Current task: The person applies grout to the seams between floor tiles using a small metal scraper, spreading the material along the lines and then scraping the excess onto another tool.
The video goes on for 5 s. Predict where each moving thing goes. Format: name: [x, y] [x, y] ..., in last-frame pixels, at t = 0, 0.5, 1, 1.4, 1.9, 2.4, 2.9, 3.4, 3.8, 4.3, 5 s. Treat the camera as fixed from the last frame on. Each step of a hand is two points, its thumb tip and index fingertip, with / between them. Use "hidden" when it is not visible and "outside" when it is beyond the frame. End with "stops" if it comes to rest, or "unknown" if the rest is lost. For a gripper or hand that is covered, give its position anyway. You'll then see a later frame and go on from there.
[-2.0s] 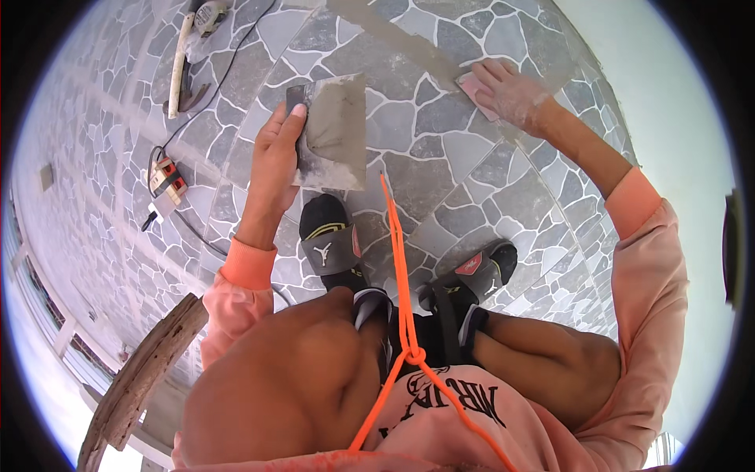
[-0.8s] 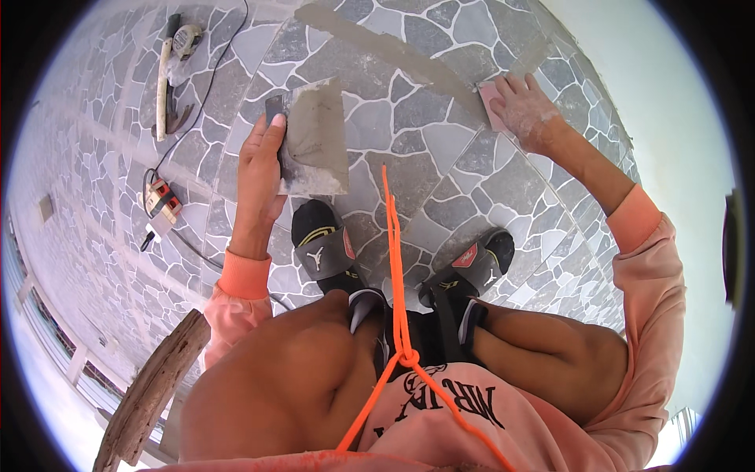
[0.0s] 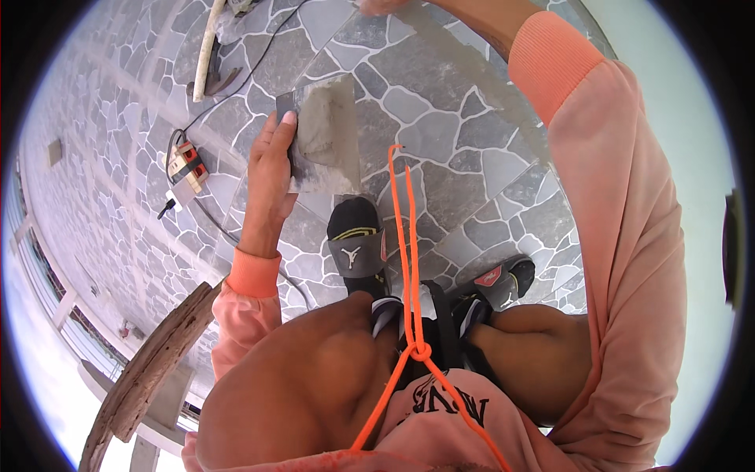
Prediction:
wide metal scraper with black grip: [322, 136] [326, 122] [366, 129] [409, 147] [433, 160] [431, 163] [433, 162] [431, 163] [423, 161] [431, 166] [435, 170]
small pink grout spreader: [486, 95] [436, 70] [541, 178] [604, 238] [572, 215] [545, 180] [538, 168] [560, 202] [551, 225] [563, 244] [585, 267]
left hand: [290, 116]/[309, 107] [294, 99]/[312, 93] [335, 99]/[356, 91] [389, 114]/[404, 113] [419, 126]/[429, 126] [420, 129]/[428, 125] [419, 129]/[429, 128] [415, 127]/[430, 131] [414, 127]/[425, 125] [425, 131]/[433, 129] [429, 138]/[437, 134]
right hand: [373, 7]/outside [438, 70]/[447, 64] [550, 195]/[557, 182] [623, 229]/[596, 235] [589, 221]/[572, 218] [544, 200]/[548, 185] [538, 193]/[543, 176] [549, 221]/[556, 209] [555, 240]/[561, 231] [562, 259]/[567, 250] [586, 278]/[584, 274]

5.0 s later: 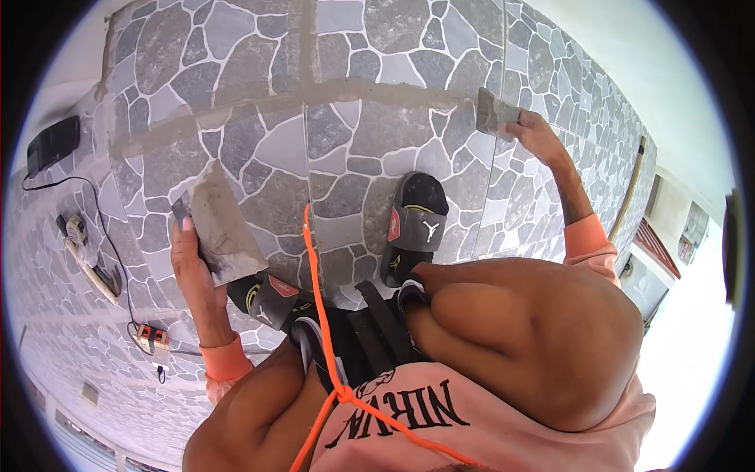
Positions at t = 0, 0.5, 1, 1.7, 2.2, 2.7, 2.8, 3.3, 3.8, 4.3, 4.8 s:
wide metal scraper with black grip: [219, 225] [233, 217] [232, 222] [253, 199] [264, 174] [269, 179] [256, 178] [239, 194] [233, 200] [230, 206] [222, 209]
small pink grout spreader: [498, 116] [481, 116] [497, 114] [481, 107] [338, 121] [330, 158] [381, 128] [466, 110] [499, 113] [502, 121] [494, 105]
left hand: [184, 222]/[197, 204] [197, 210]/[212, 198] [198, 211]/[213, 200] [217, 189]/[232, 172] [227, 157]/[246, 143] [230, 159]/[247, 141] [221, 163]/[237, 146] [205, 182]/[219, 167] [197, 187]/[212, 173] [192, 199]/[206, 183] [187, 200]/[200, 183]
right hand: [507, 125]/[506, 122] [490, 132]/[482, 114] [512, 132]/[500, 114] [495, 119]/[490, 112] [394, 121]/[323, 111] [387, 142]/[331, 146] [424, 123]/[385, 114] [482, 125]/[470, 106] [509, 136]/[498, 117] [515, 133]/[508, 117] [491, 110]/[497, 113]

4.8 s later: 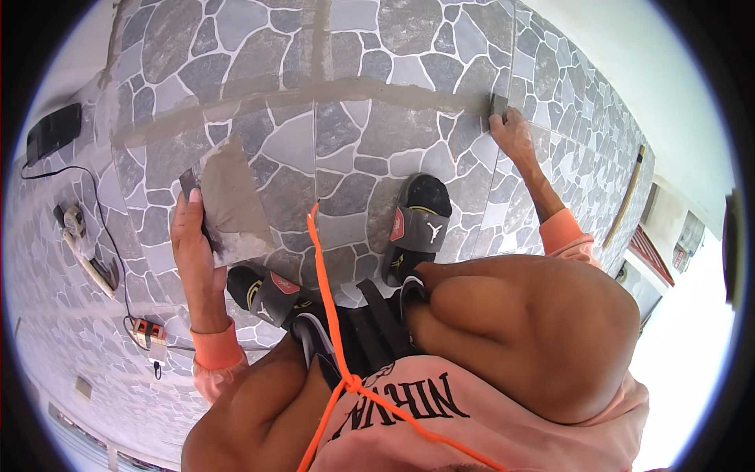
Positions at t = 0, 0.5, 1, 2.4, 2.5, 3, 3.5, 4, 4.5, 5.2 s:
wide metal scraper with black grip: [228, 204] [211, 207] [222, 202] [283, 153] [295, 148] [291, 175] [290, 186] [298, 188] [304, 188] [299, 178]
small pink grout spreader: [499, 110] [328, 91] [455, 90] [535, 62] [543, 61] [526, 18] [517, 18] [520, 38] [517, 60] [515, 101]
left hand: [192, 194]/[205, 177] [177, 197]/[191, 182] [187, 193]/[201, 178] [255, 96]/[270, 87] [266, 90]/[281, 81] [258, 122]/[273, 114] [255, 134]/[269, 124] [268, 132]/[279, 119] [277, 128]/[289, 115] [274, 115]/[286, 106]
right hand: [495, 115]/[501, 118] [334, 105]/[342, 81] [473, 106]/[448, 82] [567, 61]/[528, 45] [575, 64]/[540, 46] [533, 37]/[525, 12] [533, 33]/[519, 15] [538, 59]/[522, 36] [531, 81]/[517, 58] [526, 116]/[512, 94]

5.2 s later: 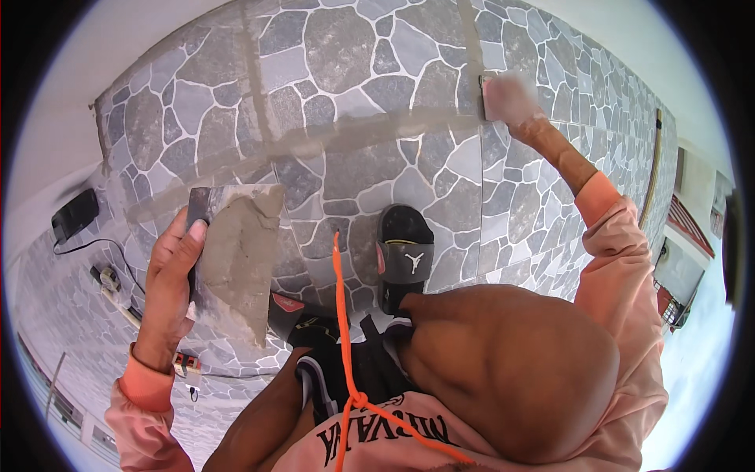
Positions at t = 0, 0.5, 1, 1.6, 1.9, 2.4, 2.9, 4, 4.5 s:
wide metal scraper with black grip: [234, 260] [238, 258] [233, 259] [227, 226] [222, 249] [217, 256] [229, 252] hidden [246, 243]
small pink grout spreader: [493, 98] [483, 38] outside [476, 129] [486, 177] [525, 140] [507, 120] [499, 117] [454, 119]
left hand: [197, 222]/[217, 199] [202, 220]/[222, 200] [202, 220]/[221, 201] [197, 184]/[219, 167] [192, 209]/[213, 187] [188, 224]/[205, 201] [199, 218]/[217, 194] unknown
right hand: [509, 112]/[489, 91] [491, 53]/[488, 32] [456, 0]/outside [479, 133]/[479, 128] [495, 183]/[496, 179] [531, 131]/[526, 133] [505, 136]/[507, 120] [497, 124]/[506, 115] [457, 123]/[468, 122]

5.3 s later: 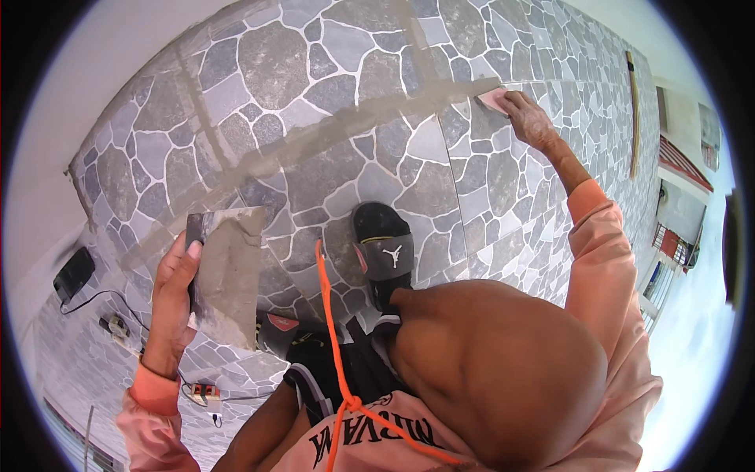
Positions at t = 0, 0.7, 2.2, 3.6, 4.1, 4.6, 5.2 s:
wide metal scraper with black grip: [225, 275] [236, 258] [247, 201] [248, 209] [248, 211] [242, 217] [240, 209]
small pink grout spreader: [494, 101] [507, 84] [429, 112] [546, 102] [558, 99] [542, 91] [538, 90]
left hand: [194, 243]/[211, 222] [206, 225]/[221, 205] [216, 174]/[236, 163] [219, 180]/[236, 176] [220, 183]/[236, 176] [214, 189]/[230, 183] [212, 179]/[228, 175]
right hand: [510, 112]/[498, 95] [522, 101]/[508, 87] [445, 117]/[428, 102] [571, 112]/[543, 91] [587, 108]/[555, 85] [538, 97]/[548, 86] [532, 98]/[534, 85]

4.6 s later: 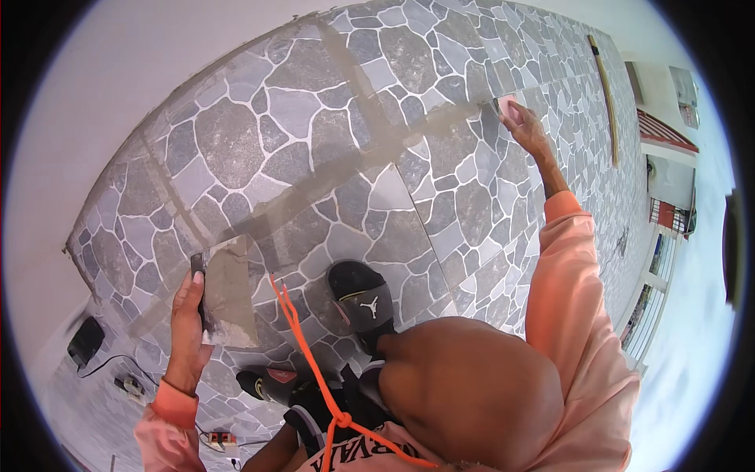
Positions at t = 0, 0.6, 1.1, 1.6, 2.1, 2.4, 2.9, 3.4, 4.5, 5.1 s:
wide metal scraper with black grip: [226, 295] [224, 288] [224, 284] [223, 281] [219, 290] [216, 295] [213, 262] [152, 277] [77, 313] [62, 168]
small pink grout spreader: [506, 110] [503, 108] [488, 116] [495, 104] [519, 94] [511, 96] [437, 115] [221, 154] [158, 149] [190, 97]
left hand: [198, 274]/[212, 265] [195, 266]/[209, 258] [195, 264]/[210, 256] [198, 262]/[210, 250] [193, 269]/[205, 257] [189, 273]/[201, 262] [182, 242]/[199, 233] [121, 278]/[135, 260] [53, 332]/[55, 295] [31, 188]/[46, 163]
right hand: [502, 117]/[511, 102] [497, 118]/[497, 104] [486, 122]/[489, 106] [505, 107]/[504, 93] [514, 95]/[521, 100] [513, 101]/[517, 104] [439, 123]/[449, 119] [238, 175]/[257, 175] [173, 158]/[204, 144] [204, 65]/[213, 90]

